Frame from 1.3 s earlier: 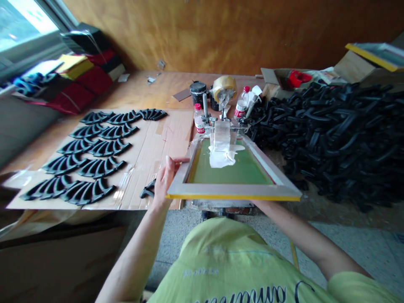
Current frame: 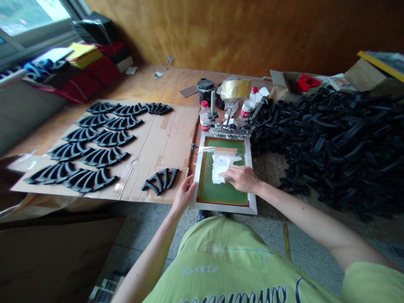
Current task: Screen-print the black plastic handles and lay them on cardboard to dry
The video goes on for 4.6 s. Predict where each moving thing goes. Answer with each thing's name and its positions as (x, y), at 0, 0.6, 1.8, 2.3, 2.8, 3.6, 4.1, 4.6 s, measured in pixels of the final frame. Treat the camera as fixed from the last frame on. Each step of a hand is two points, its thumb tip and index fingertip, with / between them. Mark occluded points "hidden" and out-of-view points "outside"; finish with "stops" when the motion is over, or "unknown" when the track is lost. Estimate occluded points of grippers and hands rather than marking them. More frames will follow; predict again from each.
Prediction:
screen-printing frame with green mesh: (225, 173) (246, 123) (250, 128) (250, 128) (250, 128) (250, 128) (250, 128) (229, 165)
squeegee: (225, 168) hidden hidden hidden (230, 114) stops
bunch of black plastic handles: (161, 180) (161, 180) (161, 180) (161, 179) (148, 168) (145, 116) (152, 120) (152, 120)
black plastic handle: hidden (225, 172) (143, 191) hidden hidden hidden hidden hidden
black plastic handle: hidden hidden (280, 179) (224, 169) (224, 173) (222, 173) (221, 173) hidden
left hand: (197, 182)/(194, 176) (175, 118)/(194, 125) (153, 186)/(155, 198) (174, 184)/(164, 181) (173, 176)/(165, 172) (161, 126)/(157, 121) (178, 124)/(180, 124) (187, 152)/(194, 152)
right hand: (225, 178)/(222, 175) (236, 168)/(240, 168) (277, 183)/(277, 182) (231, 177)/(224, 172) (232, 173)/(223, 171) unknown

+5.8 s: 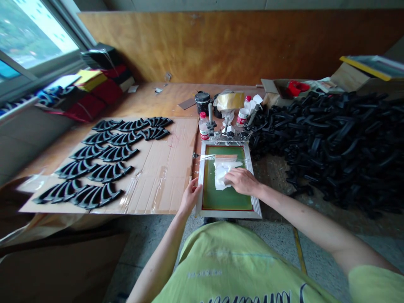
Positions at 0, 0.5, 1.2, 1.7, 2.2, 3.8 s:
screen-printing frame with green mesh: (228, 178) (239, 146) (232, 131) (232, 131) (230, 177) (236, 155)
squeegee: (227, 174) (226, 130) stops
black plastic handle: hidden (229, 178) (180, 177) (176, 184) stops
black plastic handle: hidden hidden hidden (239, 176) hidden (230, 179)
left hand: (202, 184)/(199, 179) (187, 142)/(194, 143) (187, 180)/(187, 187) (189, 152)/(187, 160) (194, 172)/(198, 172) (183, 143)/(196, 148)
right hand: (226, 181)/(223, 179) (247, 158)/(249, 160) (279, 190)/(271, 188) (241, 180)/(235, 172) (251, 173)/(255, 169) (256, 150)/(255, 153)

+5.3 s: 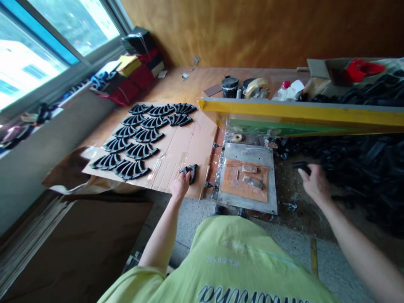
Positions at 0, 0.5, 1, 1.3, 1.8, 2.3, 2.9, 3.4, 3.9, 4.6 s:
screen-printing frame with green mesh: (284, 120) (284, 120) (257, 157) (246, 172) (247, 172) (264, 158) (288, 119) (288, 119) (288, 119) (247, 172)
squeegee: (251, 143) (251, 143) (251, 143) (245, 171) (248, 181) (255, 131) hidden hidden hidden (251, 154)
black plastic handle: (303, 167) (245, 174) hidden hidden hidden hidden (238, 177) (177, 177) (179, 177) (186, 175)
black plastic handle: hidden hidden hidden hidden hidden hidden hidden (315, 175) (249, 173) hidden
left hand: (191, 172)/(189, 178) (205, 115)/(217, 121) unknown
right hand: (298, 170)/(299, 165) (248, 176)/(242, 173) (258, 152)/(260, 141) (250, 176)/(247, 179) (249, 183)/(245, 183) (291, 140)/(290, 139) (243, 180)/(242, 182) (314, 181)/(316, 179) (256, 178)/(245, 173) (253, 156)/(254, 143)

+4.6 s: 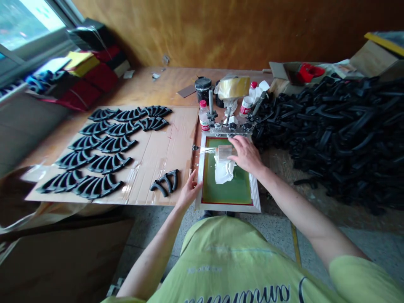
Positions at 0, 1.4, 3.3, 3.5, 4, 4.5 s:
screen-printing frame with green mesh: (227, 171) (242, 139) (235, 171) (229, 172) stops
squeegee: (227, 153) (230, 119) (230, 119) (230, 119) (229, 182) (224, 160)
left hand: (203, 182)/(196, 171) (173, 128)/(194, 130) (183, 159)/(195, 159) (200, 181)/(195, 171) stops
right hand: (231, 154)/(231, 142) (251, 159)/(255, 157) (256, 159)/(251, 157) (239, 152)/(240, 140) (232, 180)/(231, 183) (227, 167)/(223, 160)

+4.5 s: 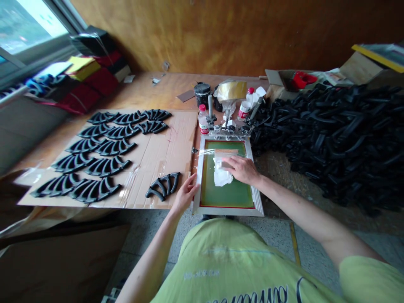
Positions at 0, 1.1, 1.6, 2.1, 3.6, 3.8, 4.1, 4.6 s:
screen-printing frame with green mesh: (227, 174) (243, 127) (243, 127) (243, 127) (243, 127) (243, 127) (243, 127) (234, 166)
squeegee: (223, 162) hidden hidden hidden (228, 116) stops
black plastic handle: hidden (201, 188) (147, 204) hidden hidden hidden hidden hidden
bunch of black plastic handles: hidden hidden hidden (164, 186) (148, 140) stops
black plastic handle: hidden hidden hidden (268, 147) hidden hidden (226, 174) hidden
left hand: (200, 184)/(196, 174) (202, 186)/(207, 189) (154, 197)/(160, 205) (157, 196)/(152, 201) (156, 148)/(151, 141) (161, 150)/(156, 146) (184, 149)/(186, 148) (185, 152)/(196, 157)
right hand: (225, 170)/(222, 162) (227, 185)/(223, 186) (271, 152)/(264, 148) (270, 150)/(265, 148) unknown

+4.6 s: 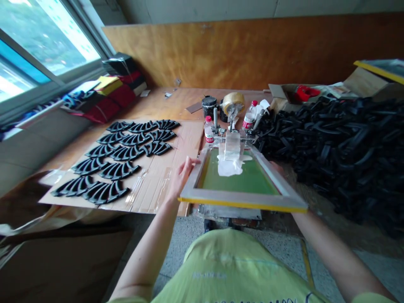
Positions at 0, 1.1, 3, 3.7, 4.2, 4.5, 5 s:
screen-printing frame with green mesh: (237, 173) (230, 183) (235, 133) (234, 177) (230, 183) stops
squeegee: (232, 146) (229, 190) hidden (229, 145) (226, 170) (230, 188) (226, 168)
left hand: (190, 158)/(200, 164) (204, 185)/(202, 179) (182, 182)/(179, 181) (188, 164)/(198, 168) (203, 190)/(199, 183) stops
right hand: (262, 165)/(255, 162) (234, 193)/(229, 194) (293, 162)/(300, 159) (250, 179)/(245, 177) (228, 177)/(227, 177) (234, 190)/(232, 192) (228, 177)/(223, 169)

